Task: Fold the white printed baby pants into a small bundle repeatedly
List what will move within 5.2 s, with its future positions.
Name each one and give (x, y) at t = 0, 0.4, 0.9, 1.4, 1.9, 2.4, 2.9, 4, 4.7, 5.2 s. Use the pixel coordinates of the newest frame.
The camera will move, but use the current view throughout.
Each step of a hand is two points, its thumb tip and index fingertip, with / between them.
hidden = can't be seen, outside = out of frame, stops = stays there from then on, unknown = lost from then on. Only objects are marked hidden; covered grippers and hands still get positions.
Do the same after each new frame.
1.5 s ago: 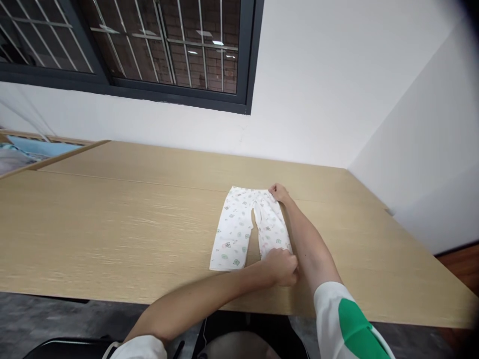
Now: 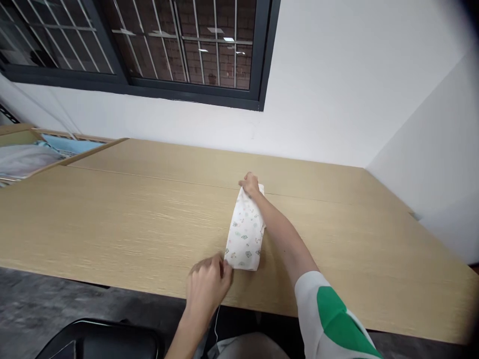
white printed baby pants: (246, 228) (248, 223) (248, 225) (246, 226) (247, 229) (247, 225) (251, 251) (250, 213) stops
left hand: (224, 262)/(221, 270) (249, 290)/(247, 268) (247, 291)/(250, 267) (246, 292)/(249, 265) (252, 292)/(249, 267) (242, 285)/(242, 263) (222, 293)/(232, 289) (250, 255)/(247, 236) (256, 250)/(252, 232) (256, 250)/(252, 230)
right hand: (242, 180)/(243, 178) (220, 254)/(209, 232) (233, 254)/(221, 238) (240, 208)/(236, 196) (243, 193)/(240, 183) (250, 250)/(247, 245) (254, 309)/(250, 309) (254, 194)/(251, 192) (239, 223)/(231, 211) (248, 200)/(244, 189)

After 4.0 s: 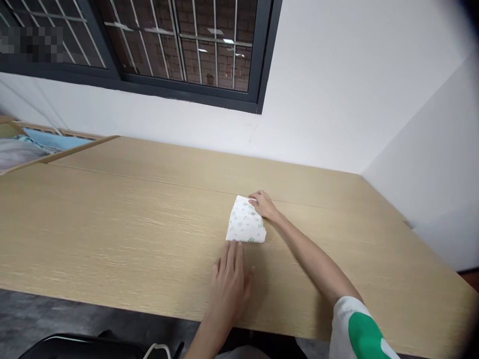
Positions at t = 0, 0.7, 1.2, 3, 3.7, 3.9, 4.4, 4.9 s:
white printed baby pants: (245, 220) (247, 220) (247, 222) (250, 207) (247, 207) stops
left hand: (245, 267)/(242, 246) (251, 260)/(247, 241) (251, 260)/(247, 238) (238, 206)/(235, 209) (246, 208)/(244, 196) (243, 210)/(240, 198) (242, 212)/(248, 206) (245, 214)/(247, 205)
right hand: (250, 200)/(247, 198) (234, 230)/(226, 218) (244, 206)/(240, 194) (261, 206)/(259, 205) (250, 205)/(246, 195) (249, 209)/(248, 197) (252, 211)/(250, 201) (258, 211)/(250, 201)

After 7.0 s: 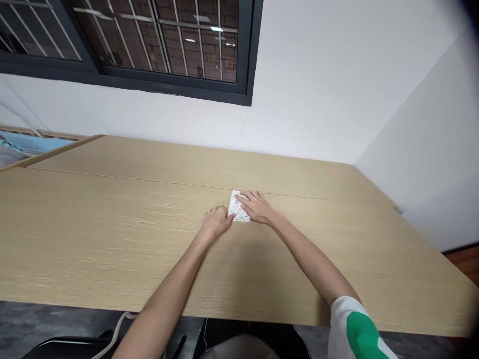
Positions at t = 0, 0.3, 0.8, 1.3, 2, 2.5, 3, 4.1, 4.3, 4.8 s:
white printed baby pants: (239, 206) (239, 207) (239, 206) (240, 206) (269, 228) outside outside (259, 294) (248, 256) (251, 231)
left hand: (233, 214)/(226, 217) (233, 214)/(226, 217) (233, 214)/(226, 217) (234, 211)/(227, 211) (261, 230)/(263, 224) outside outside (216, 214)/(236, 218) (223, 201)/(231, 198) (234, 199)/(233, 190)
right hand: (242, 206)/(235, 196) (239, 209)/(233, 201) (240, 208)/(233, 200) (246, 199)/(246, 189) (281, 225)/(283, 225) unknown

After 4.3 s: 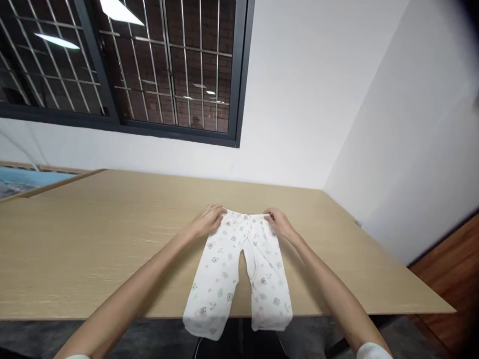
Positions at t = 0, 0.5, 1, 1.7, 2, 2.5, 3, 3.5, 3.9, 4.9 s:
white printed baby pants: (241, 261) (243, 247) (243, 244) (240, 242) (240, 242) (231, 240) (225, 249) (226, 239) (226, 244) (230, 246)
left hand: (221, 215)/(227, 213) (228, 218)/(227, 211) (236, 216)/(236, 212) (290, 281)/(280, 276) (282, 274)/(276, 277) (230, 265)/(227, 277) (203, 267)/(198, 280) (225, 302)/(224, 288) (223, 304)/(226, 281) (230, 297)/(235, 278)
right hand: (267, 215)/(264, 216) (261, 211)/(257, 212) (259, 208)/(257, 208) (258, 210)/(258, 210) (259, 208)/(258, 208) (237, 199)/(239, 195) (220, 203)/(221, 201) (209, 284)/(195, 267) (216, 244)/(209, 231) (228, 214)/(224, 208)

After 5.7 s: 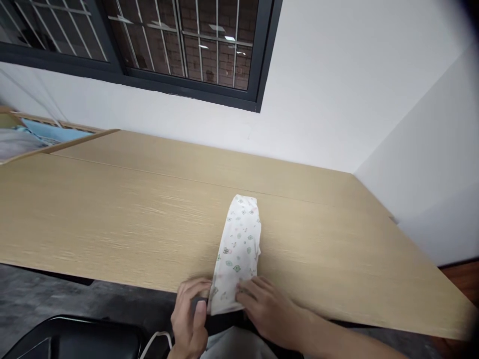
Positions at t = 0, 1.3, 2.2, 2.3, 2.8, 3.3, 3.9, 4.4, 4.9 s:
white printed baby pants: (238, 254) (244, 215) (244, 215) (243, 215) (244, 212) (244, 204) stops
left hand: (200, 299)/(209, 287) (252, 255)/(241, 243) (242, 249)/(241, 231) (232, 240)/(238, 230) (228, 233)/(235, 226) (233, 199)/(233, 199) (245, 201)/(248, 194) (238, 202)/(236, 192) (247, 213)/(243, 201)
right hand: (247, 305)/(231, 303) (226, 240)/(217, 228) (243, 209)/(241, 204) (243, 224)/(244, 219) (253, 224)/(251, 226) (255, 195)/(253, 198) (250, 197)/(248, 196) (250, 206)/(249, 194) (254, 213)/(250, 197)

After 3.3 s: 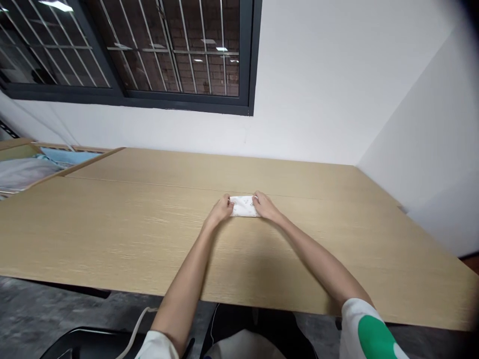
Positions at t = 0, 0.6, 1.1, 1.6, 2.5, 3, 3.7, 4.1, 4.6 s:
white printed baby pants: (244, 206) (249, 206) (244, 206) (246, 205) (243, 209) (242, 206) (242, 208) (251, 210) (355, 315)
left hand: (232, 203)/(233, 202) (244, 203)/(248, 197) (238, 205)/(236, 196) (247, 215)/(242, 204) (233, 213)/(232, 210) (235, 213)/(228, 211) (236, 213)/(232, 211) (245, 212)/(247, 209) (342, 305)/(342, 279)
right hand: (254, 197)/(252, 200) (249, 199)/(247, 198) (249, 208)/(248, 196) (254, 215)/(249, 200) (246, 196)/(250, 191) (235, 218)/(229, 208) (247, 205)/(247, 193) (254, 209)/(255, 205) (376, 309)/(383, 299)

